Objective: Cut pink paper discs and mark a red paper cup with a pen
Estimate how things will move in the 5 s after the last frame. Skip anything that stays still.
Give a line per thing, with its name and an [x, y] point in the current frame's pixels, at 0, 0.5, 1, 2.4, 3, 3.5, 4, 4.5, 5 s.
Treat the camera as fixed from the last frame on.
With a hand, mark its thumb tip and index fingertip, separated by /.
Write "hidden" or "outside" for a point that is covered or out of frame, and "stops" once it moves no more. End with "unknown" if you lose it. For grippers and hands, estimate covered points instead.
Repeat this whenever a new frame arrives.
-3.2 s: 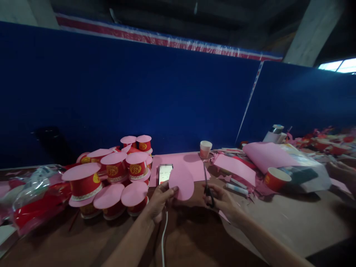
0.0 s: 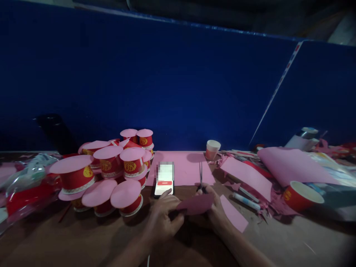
black-handled scissors: [201, 184] [201, 184] [201, 185] [201, 184] [200, 183] [200, 182] [194, 191] [193, 193] [193, 194]
rounded pink paper cutout: [195, 205] [195, 203] [195, 205] [195, 204] [194, 203] [190, 200] [170, 178] [174, 181] [174, 182]
left hand: [182, 212]/[187, 216] [183, 211]/[187, 215] [184, 211]/[189, 215] [184, 211]/[186, 218] [184, 211]/[185, 219] [181, 205]/[183, 210] [170, 187]/[171, 189] [172, 191]/[173, 188] [172, 191]/[174, 189]
right hand: [198, 193]/[197, 186] [199, 198]/[198, 186] [197, 193]/[196, 186] [198, 196]/[197, 186] [199, 198]/[198, 185] [198, 192]/[197, 185] [191, 201]/[190, 189] [191, 204]/[187, 192] [191, 203]/[187, 193]

